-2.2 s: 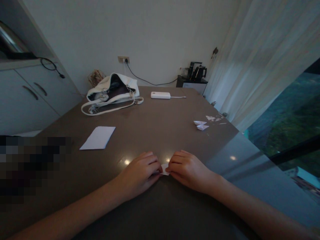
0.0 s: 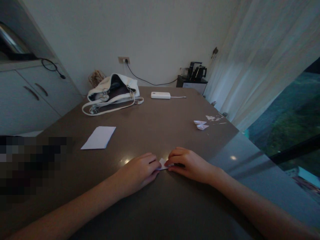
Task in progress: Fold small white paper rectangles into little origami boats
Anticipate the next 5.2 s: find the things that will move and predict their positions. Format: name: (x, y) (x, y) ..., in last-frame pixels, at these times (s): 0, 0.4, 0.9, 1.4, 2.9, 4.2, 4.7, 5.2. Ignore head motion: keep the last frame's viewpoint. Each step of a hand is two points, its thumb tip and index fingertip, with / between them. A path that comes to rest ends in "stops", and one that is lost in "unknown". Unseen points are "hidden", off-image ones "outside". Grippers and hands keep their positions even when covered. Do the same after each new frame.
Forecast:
left hand: (157, 170)/(159, 170) (159, 170)/(156, 173) (157, 167)/(159, 167) (163, 164)/(165, 165) (165, 165)/(160, 176) (162, 161)/(160, 172) (166, 163)/(166, 167) (170, 174)/(164, 166)
right hand: (170, 168)/(166, 168) (170, 166)/(166, 169) (168, 166)/(166, 165) (165, 162)/(164, 164) (164, 163)/(167, 168) (169, 153)/(171, 164) (170, 157)/(166, 166) (164, 168)/(164, 164)

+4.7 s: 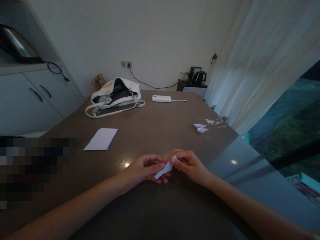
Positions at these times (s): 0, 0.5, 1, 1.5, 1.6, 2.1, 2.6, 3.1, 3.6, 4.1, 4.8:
small folded white paper: (166, 169) (166, 168) (167, 166) (167, 165) (167, 164) (166, 163) (170, 169) (170, 173) (164, 158) (165, 159) (166, 165)
left hand: (167, 165)/(167, 168) (170, 175)/(165, 168) (169, 171)/(166, 167) (168, 169)/(166, 165) (168, 168)/(166, 165) (162, 162)/(166, 157) (166, 169)/(169, 164) (167, 171)/(168, 170) (161, 159)/(160, 162) (165, 163)/(166, 162) (165, 163)/(166, 160)
right hand: (171, 159)/(167, 168) (165, 169)/(165, 165) (166, 168)/(164, 162) (167, 166)/(164, 157) (168, 166)/(164, 153) (169, 166)/(166, 150) (166, 170)/(164, 153) (167, 173)/(163, 156) (168, 166)/(166, 158) (168, 164)/(167, 168) (167, 161)/(167, 166)

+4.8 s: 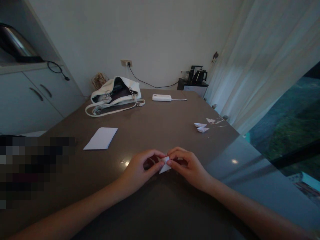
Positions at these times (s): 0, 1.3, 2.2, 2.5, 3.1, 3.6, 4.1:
small folded white paper: (166, 165) (167, 169) (168, 167) (166, 165) (168, 162) (164, 171) (165, 170)
left hand: (165, 163)/(166, 159) (163, 172)/(163, 174) (167, 165)/(165, 170) (165, 163)/(163, 169) (165, 168)/(163, 167) (168, 171)/(161, 174) (167, 166)/(161, 173)
right hand: (167, 161)/(167, 166) (165, 175)/(171, 170) (167, 164)/(170, 161) (167, 161)/(166, 162) (175, 153)/(175, 158) (165, 171)/(165, 166) (168, 167)/(167, 168)

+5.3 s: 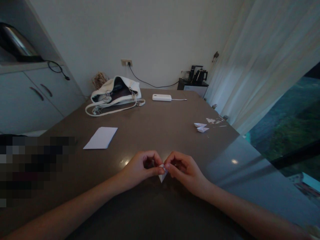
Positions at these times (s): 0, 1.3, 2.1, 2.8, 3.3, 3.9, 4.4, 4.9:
small folded white paper: (163, 172) (164, 164) (165, 166) (163, 169) (162, 168) (164, 168) (164, 165) (167, 168)
left hand: (166, 171)/(160, 169) (165, 162)/(162, 164) (166, 163)/(167, 156) (167, 163)/(165, 161) (164, 160)/(161, 163) (164, 161)/(161, 165) (162, 159)/(160, 162) (165, 162)/(162, 166)
right hand: (166, 164)/(167, 169) (164, 162)/(166, 167) (165, 164)/(169, 165) (164, 164)/(167, 162) (163, 162)/(164, 168) (164, 161)/(168, 170) (168, 156)/(169, 164) (170, 160)/(172, 164)

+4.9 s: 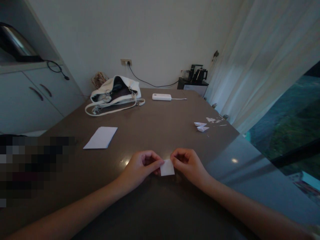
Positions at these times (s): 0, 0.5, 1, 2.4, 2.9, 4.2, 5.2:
left hand: (165, 162)/(162, 165) (166, 160)/(162, 164) (165, 162)/(163, 165) (165, 166)/(158, 168) (161, 171)/(162, 172) (161, 170)/(160, 168) (159, 165)/(157, 166)
right hand: (170, 160)/(172, 163) (162, 162)/(164, 175) (165, 160)/(168, 176) (166, 162)/(166, 164) (172, 172)/(170, 174) (171, 168)/(170, 170) (172, 165)/(173, 168)

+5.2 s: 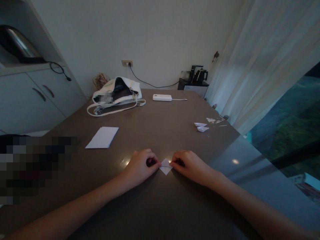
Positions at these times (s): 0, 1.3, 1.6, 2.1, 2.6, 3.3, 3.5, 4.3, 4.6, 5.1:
left hand: (160, 164)/(158, 166) (160, 164)/(156, 165) (160, 164)/(155, 163) (160, 163)/(166, 164) (155, 171)/(164, 170) (148, 168)/(159, 172) (150, 169)/(159, 172) (162, 168)/(159, 164) (160, 166)/(159, 166) (159, 163)/(161, 166)
right hand: (172, 165)/(173, 168) (171, 164)/(173, 167) (172, 165)/(173, 163) (174, 166)/(172, 164) (175, 166)/(171, 169) (185, 167)/(174, 170) (184, 166)/(175, 170) (172, 165)/(170, 164) stops

